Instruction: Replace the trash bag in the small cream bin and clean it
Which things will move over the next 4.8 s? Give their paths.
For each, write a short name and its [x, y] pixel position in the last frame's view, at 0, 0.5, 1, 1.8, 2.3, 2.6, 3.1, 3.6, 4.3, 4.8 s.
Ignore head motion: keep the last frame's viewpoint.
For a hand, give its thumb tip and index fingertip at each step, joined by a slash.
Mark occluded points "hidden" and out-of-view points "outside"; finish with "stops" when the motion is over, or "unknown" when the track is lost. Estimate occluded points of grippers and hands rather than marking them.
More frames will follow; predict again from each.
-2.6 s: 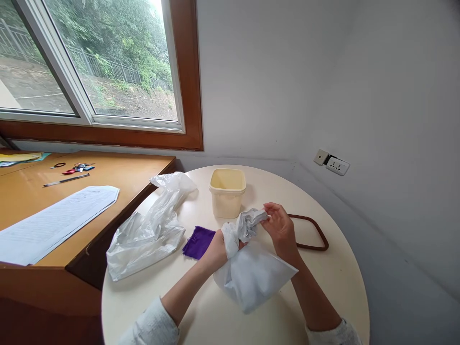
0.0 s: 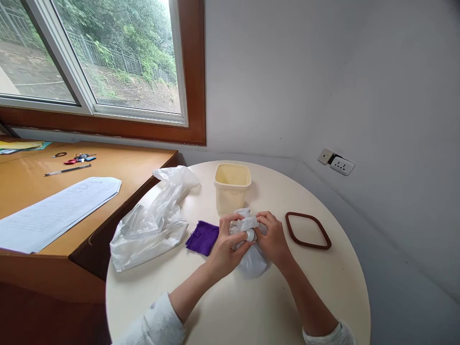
small knotted white trash bag: [249, 247] [249, 251] [249, 251] [253, 268] [266, 214] [270, 199] [273, 180] stops
purple cloth: [202, 238] [202, 238] [202, 238] [202, 238] [202, 238] [202, 238] [202, 238] [202, 238] [202, 238] [213, 237]
left hand: [250, 240]/[249, 247] [248, 233]/[255, 225] [248, 230]/[250, 224] [249, 230]/[248, 236] [234, 217]/[238, 222] [232, 217]/[235, 218] [229, 214]/[231, 216] [206, 204]/[208, 204] [196, 205]/[197, 205] [203, 205]/[204, 206]
right hand: [253, 224]/[251, 227] [253, 229]/[248, 228] [256, 223]/[254, 215] [247, 251]/[244, 248] unknown

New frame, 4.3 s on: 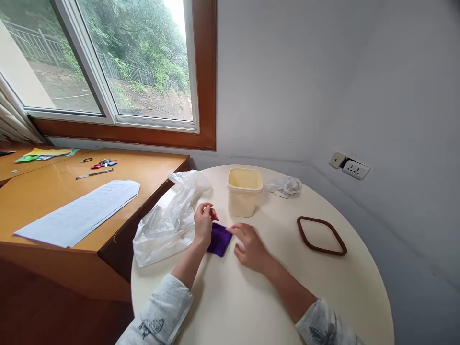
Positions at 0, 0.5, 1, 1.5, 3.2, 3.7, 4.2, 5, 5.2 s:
purple cloth: [219, 240] [231, 235] [272, 185] hidden [243, 210] [246, 215] [247, 230] [253, 254] [253, 257]
small cream bin: [244, 191] [244, 191] [244, 191] [243, 191] [258, 223] [259, 224] [260, 227] [264, 230] [266, 231]
left hand: [212, 206]/[212, 206] [219, 206]/[219, 208] [220, 207]/[221, 210] [226, 210]/[223, 207] [255, 253]/[238, 208] [256, 253]/[239, 209] [257, 251]/[245, 216] [256, 250]/[251, 221] [253, 246]/[254, 223]
right hand: [239, 245]/[228, 233] [238, 232]/[235, 231] [284, 182]/[281, 178] [247, 194]/[245, 193] [240, 239]/[236, 230] [239, 240]/[237, 233] [249, 243]/[245, 245] [248, 247]/[249, 251] [250, 249]/[250, 251]

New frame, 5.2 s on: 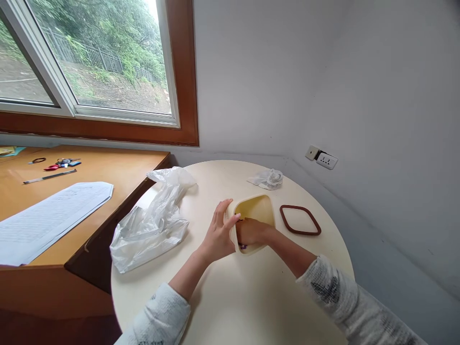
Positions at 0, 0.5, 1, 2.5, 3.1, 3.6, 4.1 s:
purple cloth: [241, 245] [252, 240] [239, 228] hidden [257, 237] [241, 233] [227, 232]
small cream bin: [252, 221] [247, 218] [247, 207] [250, 220] [252, 224] [246, 211] [241, 207]
left hand: [241, 237]/[241, 214] [246, 241]/[235, 206] [239, 227]/[225, 199] [240, 230]/[234, 204] [245, 237]/[235, 205] [240, 227]/[222, 199] [232, 221]/[215, 199]
right hand: [238, 240]/[238, 242] [253, 250]/[257, 248] [248, 237]/[237, 224] unknown

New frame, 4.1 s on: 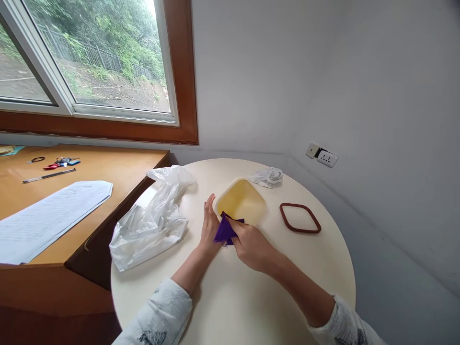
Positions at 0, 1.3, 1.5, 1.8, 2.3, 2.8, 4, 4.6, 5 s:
purple cloth: [226, 230] [241, 212] [249, 221] [258, 227] [253, 228] [223, 228] [244, 207] [248, 234] [264, 227]
small cream bin: [240, 205] [247, 210] [247, 211] [246, 210] [253, 200] [236, 199] [244, 213] [244, 207] [239, 204]
left hand: [231, 220]/[214, 197] [240, 227]/[227, 199] [238, 228]/[228, 199] [238, 230]/[224, 197] [234, 224]/[221, 195] [231, 222]/[209, 196] [233, 227]/[232, 204] [235, 224]/[225, 199] [235, 224]/[218, 195]
right hand: [235, 235]/[224, 221] [241, 230]/[241, 220] [253, 230]/[249, 227] [268, 234]/[252, 225] [263, 227]/[248, 221] [234, 230]/[223, 219] [233, 224]/[229, 217] [252, 239]/[239, 231] [277, 221]/[276, 222]

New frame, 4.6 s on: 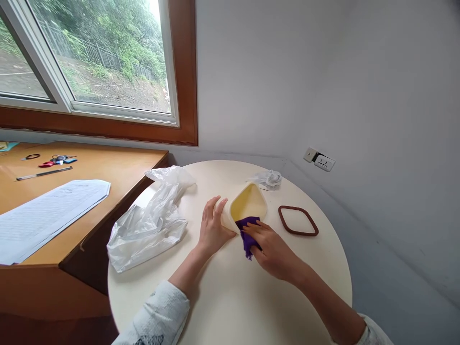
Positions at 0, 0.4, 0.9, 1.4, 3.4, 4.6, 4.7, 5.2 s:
purple cloth: [249, 235] [265, 229] [271, 204] [246, 182] [254, 217] [263, 220] stops
small cream bin: [244, 208] [240, 205] [239, 207] [236, 206] [232, 200] [232, 201] [231, 200] [228, 193]
left hand: [235, 225]/[226, 200] [235, 225]/[220, 196] [236, 227]/[219, 196] [234, 226]/[217, 195] [235, 223]/[213, 194] [235, 219]/[210, 191] [233, 217]/[210, 190] [221, 210]/[207, 194]
right hand: [253, 240]/[240, 232] [278, 222]/[276, 224] [271, 200]/[265, 203] [248, 185]/[240, 180] [258, 227]/[251, 224] [269, 210]/[265, 207] stops

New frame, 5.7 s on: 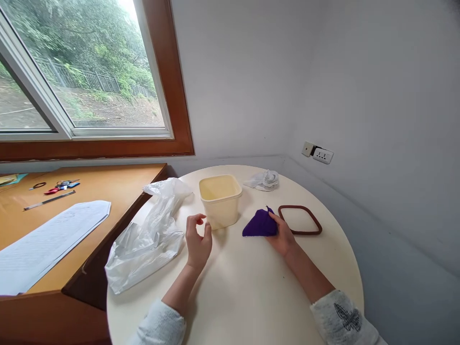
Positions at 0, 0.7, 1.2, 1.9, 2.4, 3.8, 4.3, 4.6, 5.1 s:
purple cloth: [261, 223] [252, 252] [245, 249] [242, 250] [245, 254] [239, 243] [237, 248] [237, 241] [239, 240]
brown bin rim ring: [300, 219] [300, 219] [300, 219] [300, 219] [300, 219] [285, 239] [246, 270] [253, 257] [259, 234]
left hand: [208, 222]/[206, 218] [244, 239]/[248, 229] [242, 242]/[236, 244] [239, 234]/[239, 237] [248, 242]/[253, 239] [236, 230]/[242, 231] [234, 231]/[243, 231] [232, 229]/[240, 226] [237, 230]/[243, 226]
right hand: [268, 213]/[265, 210] [254, 236]/[246, 227] [254, 236]/[246, 224] [254, 232]/[252, 214] [251, 231]/[249, 214] [295, 207]/[296, 221] [244, 230]/[252, 232] [252, 222]/[261, 224] [273, 213]/[277, 219]

